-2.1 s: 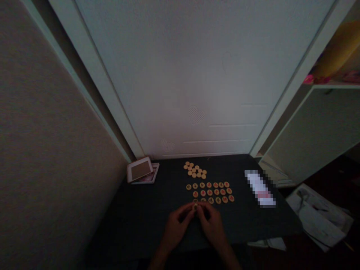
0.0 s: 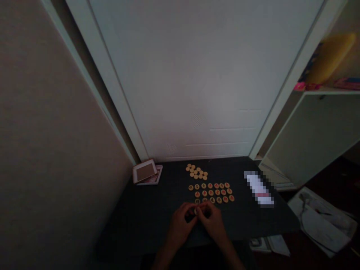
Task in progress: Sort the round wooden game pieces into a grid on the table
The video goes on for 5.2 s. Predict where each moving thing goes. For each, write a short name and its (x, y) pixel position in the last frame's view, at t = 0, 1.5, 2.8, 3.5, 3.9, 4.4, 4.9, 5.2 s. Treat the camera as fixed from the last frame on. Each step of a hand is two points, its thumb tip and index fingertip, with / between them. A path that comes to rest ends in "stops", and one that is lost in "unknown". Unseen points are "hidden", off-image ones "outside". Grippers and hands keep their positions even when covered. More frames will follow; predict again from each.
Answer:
round wooden game piece: (196, 211) (190, 196) stops
round wooden game piece: (187, 169) (187, 169) (187, 169) (188, 169) (182, 175) (182, 189) (193, 209) (194, 209)
left hand: (198, 215)/(199, 208) (191, 201)/(193, 198) (187, 189)/(189, 184) (187, 173)/(190, 170) (182, 178)/(184, 176) (182, 191)/(184, 187) (194, 214)/(194, 209) (194, 213)/(196, 208)
right hand: (198, 209)/(198, 210) (243, 192)/(242, 189) (243, 194)/(242, 191) (243, 194)/(241, 192) (242, 194)/(241, 192) (225, 203)/(223, 196) (196, 219)/(192, 210) (197, 216)/(193, 208)

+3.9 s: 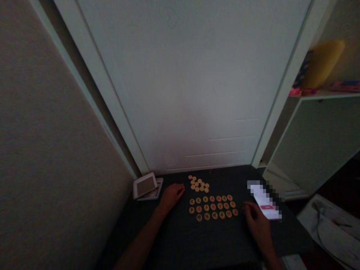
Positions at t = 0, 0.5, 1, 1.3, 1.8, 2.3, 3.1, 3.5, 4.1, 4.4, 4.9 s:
round wooden game piece: (183, 188) (182, 205) (194, 228) (196, 228) (197, 207) (200, 202) (202, 200) (202, 199) stops
left hand: (183, 192)/(185, 190) (183, 208)/(184, 203) (194, 234)/(196, 228) (196, 233)/(197, 227) (197, 209)/(197, 207) (200, 203)/(201, 200) (200, 202)/(203, 200) (202, 200)/(201, 200) (202, 198)/(205, 199) (200, 197)/(201, 196) (198, 200)/(200, 197)
right hand: (247, 209)/(246, 206) (228, 221)/(226, 212) (197, 241)/(193, 230) (199, 236)/(194, 228) (197, 215)/(195, 207) (201, 211)/(199, 201) (203, 207)/(201, 197) (201, 207)/(199, 199) (202, 204)/(202, 198) (201, 203)/(200, 197) (200, 201)/(201, 199)

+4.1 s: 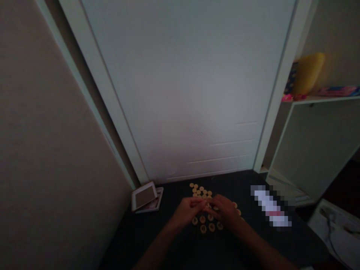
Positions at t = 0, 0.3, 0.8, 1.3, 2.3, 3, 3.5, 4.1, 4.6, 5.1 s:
round wooden game piece: (206, 204) (205, 201) (204, 203) (201, 204) (205, 214) (204, 222) (203, 221) (199, 209) (200, 211) (193, 225)
left hand: (206, 203)/(209, 205) (205, 203)/(205, 203) (203, 206)/(204, 204) (205, 210)/(203, 203) (207, 221)/(209, 212) (205, 229)/(209, 221) (203, 226)/(207, 218) (199, 216)/(202, 208) (200, 215)/(204, 209) (193, 230)/(196, 221)
right hand: (207, 211)/(206, 204) (206, 209)/(204, 203) (204, 206)/(206, 205) (202, 204)/(203, 206) (208, 218)/(206, 217) (206, 223)/(207, 228) (202, 221)/(205, 224) (199, 213)/(200, 215) (201, 212)/(202, 215) (220, 195)/(216, 193)

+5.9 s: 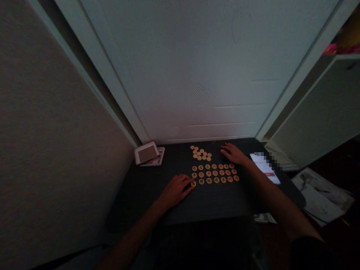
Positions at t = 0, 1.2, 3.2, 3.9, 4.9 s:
left hand: (193, 189)/(196, 181) (187, 164)/(191, 157) (191, 149)/(193, 147) (203, 143)/(204, 146) (205, 150)/(205, 151)
right hand: (222, 152)/(221, 147) (221, 153)/(221, 145) (214, 152)/(215, 142) (199, 147)/(198, 136) (202, 154)/(200, 145)

